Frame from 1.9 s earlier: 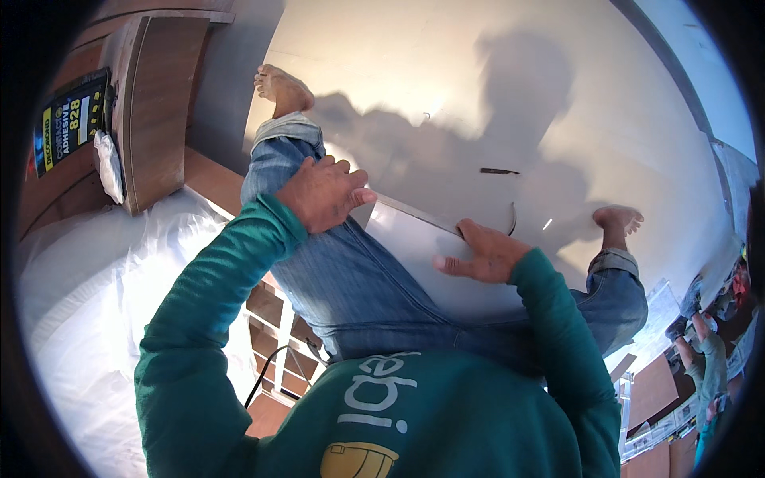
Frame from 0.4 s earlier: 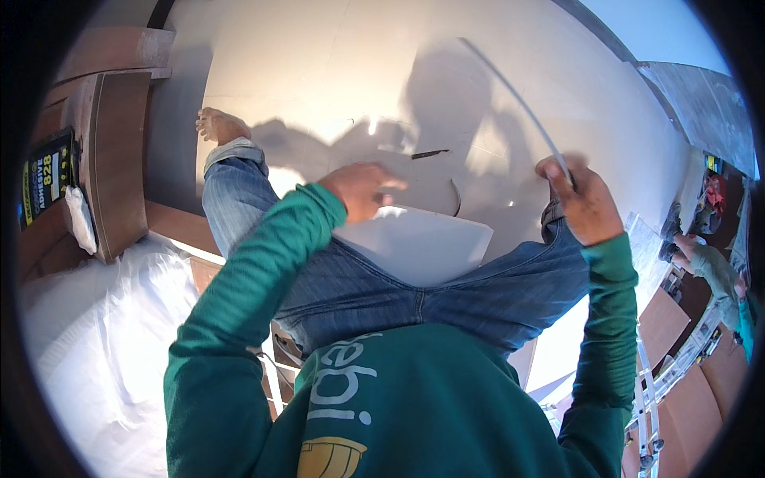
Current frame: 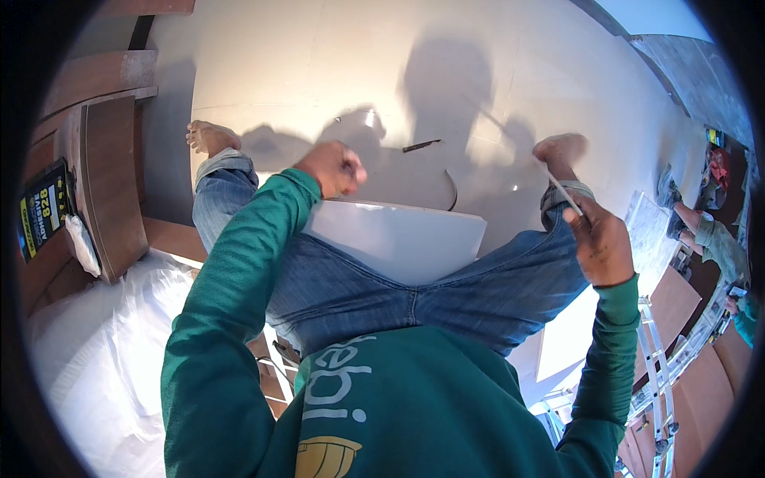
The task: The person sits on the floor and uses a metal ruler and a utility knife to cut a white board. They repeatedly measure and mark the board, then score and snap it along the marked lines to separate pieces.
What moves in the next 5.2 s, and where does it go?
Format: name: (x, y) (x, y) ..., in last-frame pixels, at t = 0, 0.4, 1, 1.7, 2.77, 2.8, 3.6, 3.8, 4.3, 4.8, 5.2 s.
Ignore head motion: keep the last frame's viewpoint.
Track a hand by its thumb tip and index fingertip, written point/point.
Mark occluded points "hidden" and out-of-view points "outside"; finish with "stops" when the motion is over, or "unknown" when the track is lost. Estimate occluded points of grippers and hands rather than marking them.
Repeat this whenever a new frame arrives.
metal ruler: (552, 182) (411, 206) (418, 214) (421, 203) (400, 216) (403, 216) (420, 216) (420, 215) (408, 216) (426, 225) (444, 219)
left hand: (353, 174)/(353, 170) (334, 203)/(357, 168) (366, 225)/(372, 197) (354, 204)/(361, 184) (342, 220)/(352, 196) (344, 222)/(353, 197) (374, 229)/(384, 204) (372, 227)/(383, 204) (364, 230)/(371, 202) (387, 237)/(389, 208) (407, 239)/(404, 212)
right hand: (568, 209)/(569, 200) (482, 239)/(492, 232) (486, 240)/(487, 233) (495, 228)/(504, 213) (462, 240)/(465, 233) (463, 240)/(466, 233) (475, 238)/(475, 231) (475, 234)/(476, 227) (464, 234)/(466, 229) (485, 239)/(484, 233) (496, 239)/(497, 236)

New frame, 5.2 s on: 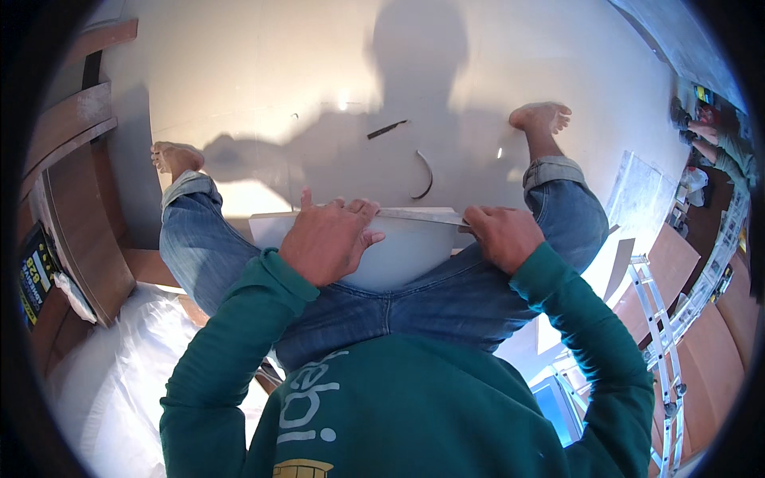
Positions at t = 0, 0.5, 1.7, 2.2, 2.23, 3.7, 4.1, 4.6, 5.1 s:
white board: (394, 253) (394, 253) (383, 250) (392, 250) (400, 248) (364, 230) (376, 248) (374, 259) (384, 276)
metal ruler: (412, 215) (414, 214) (537, 68) (521, 47) (526, 48) (735, 246) (587, 291) (512, 280) hidden
left hand: (374, 244)/(369, 213) (376, 242)/(371, 205) (396, 203)/(385, 207) (446, 203)/(435, 193) (449, 207)/(437, 198) (268, 202)/(260, 194) (330, 200)/(310, 192) (423, 227)/(400, 194) (438, 242)/(396, 227)
right hand: (473, 228)/(474, 224) (477, 222)/(474, 219) (529, 129)/(529, 135) (522, 108)/(520, 113) (524, 109)/(520, 114) (675, 236)/(674, 218) (557, 303)/(548, 310) (500, 296)/(502, 307) (519, 315)/(518, 317)

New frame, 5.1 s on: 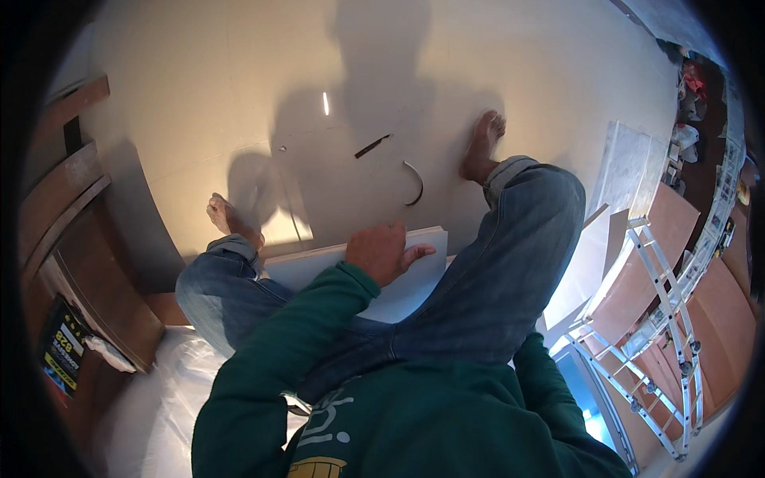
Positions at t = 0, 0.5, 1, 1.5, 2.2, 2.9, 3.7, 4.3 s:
white board: (388, 290) (363, 295) (335, 282) (325, 270) (349, 295) (338, 317) (327, 324) (315, 317)
left hand: (432, 251)/(393, 242) (397, 243)/(352, 237) (364, 209)/(324, 215) (349, 175)/(319, 195) (318, 236)/(319, 247) (293, 314)/(289, 294) (271, 311)/(265, 295) (262, 296)/(257, 278)
right hand: (522, 295)/(522, 297) (557, 187)/(552, 186) (381, 266)/(393, 256) (389, 244)/(399, 247) (384, 267)/(413, 261) (334, 308)/(377, 290) (311, 302)/(341, 284) (308, 296)/(332, 276)

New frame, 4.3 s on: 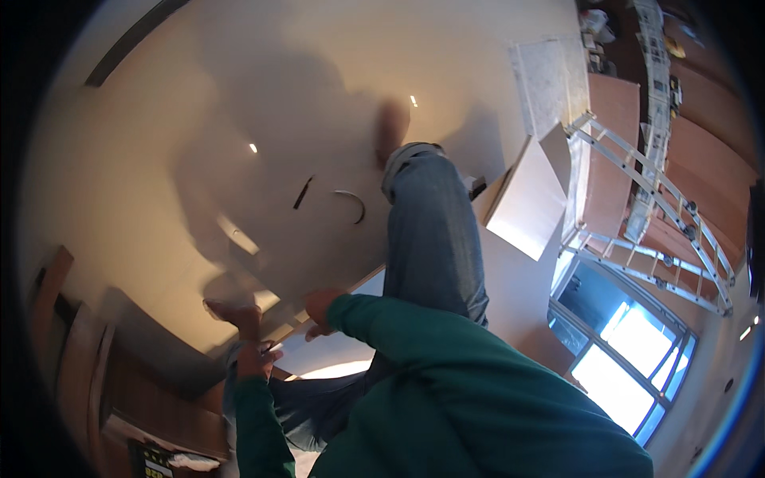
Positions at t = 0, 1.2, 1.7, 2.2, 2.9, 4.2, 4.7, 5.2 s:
white board: (323, 353) (348, 320) (350, 321) (360, 315) (347, 323) stops
metal ruler: hidden hidden (494, 235) (562, 244) (324, 274) (332, 312) (329, 305) (327, 291)
left hand: (278, 354)/(268, 342) (327, 293)/(320, 280) (327, 288)/(317, 283) (325, 286)/(321, 281) (260, 303)/(233, 296) (291, 326)/(292, 319) (289, 318)/(290, 310) (286, 306)/(286, 301)
right hand: (309, 339)/(320, 315) (468, 256)/(477, 253) (498, 255)/(503, 258) (555, 292)/(542, 278) (396, 298)/(403, 288) (387, 299)/(388, 293) (385, 293)/(381, 288) (381, 282)/(381, 276)

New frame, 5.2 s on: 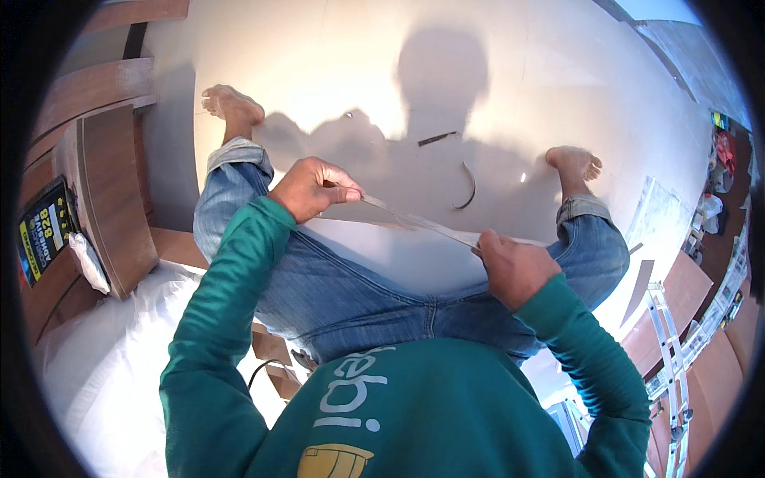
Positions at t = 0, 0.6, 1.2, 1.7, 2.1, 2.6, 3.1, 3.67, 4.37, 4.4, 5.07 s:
metal ruler: (418, 221) (429, 244) (426, 231) (427, 236) (426, 233) (425, 236) (428, 215) (446, 239) (466, 246) (467, 246) (493, 241)
left hand: (354, 202)/(356, 199) (374, 224)/(374, 222) (378, 213)/(368, 213) (382, 213)/(371, 218) (381, 209)/(373, 215) (383, 207)/(376, 215) (373, 185)/(372, 184) (396, 230)/(395, 223) (425, 250)/(431, 228) (424, 249)/(429, 227) (453, 254)/(452, 228)
right hand: (486, 254)/(490, 249) (494, 274)/(497, 268) (487, 257)/(487, 251) (486, 261)/(489, 256) (486, 257)/(490, 251) (483, 259)/(488, 253) (495, 253)/(499, 250) (503, 268)/(505, 262) (515, 263)/(520, 258) (513, 261)/(519, 256) (528, 260)/(542, 259)

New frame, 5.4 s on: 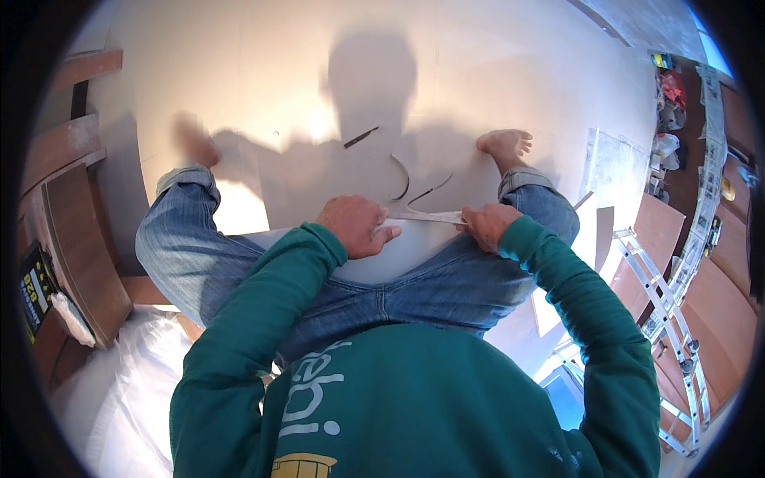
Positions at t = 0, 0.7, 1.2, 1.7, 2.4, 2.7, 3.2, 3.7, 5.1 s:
white board: (394, 255) (394, 255) (394, 255) (395, 255) (400, 208) (410, 209) (461, 243) (462, 261) (416, 226)
metal ruler: (424, 216) (442, 217) (457, 214) (475, 212) (615, 289) (587, 295) (526, 247) (579, 255) hidden
left hand: (390, 237)/(376, 224) (411, 239)/(395, 227) (426, 237)/(415, 221) (419, 237)/(422, 204) (399, 228)/(389, 164) (407, 225)/(381, 172) (366, 204)/(355, 181) (346, 174)/(328, 135) (396, 227)/(389, 186)
right hand: (461, 230)/(474, 225) (474, 224)/(490, 226) (486, 220)/(503, 223) (504, 224)/(524, 211) (598, 306)/(593, 309) (571, 330)/(575, 338) (538, 300)/(545, 300) (561, 293)/(558, 300) (534, 86)/(562, 100)

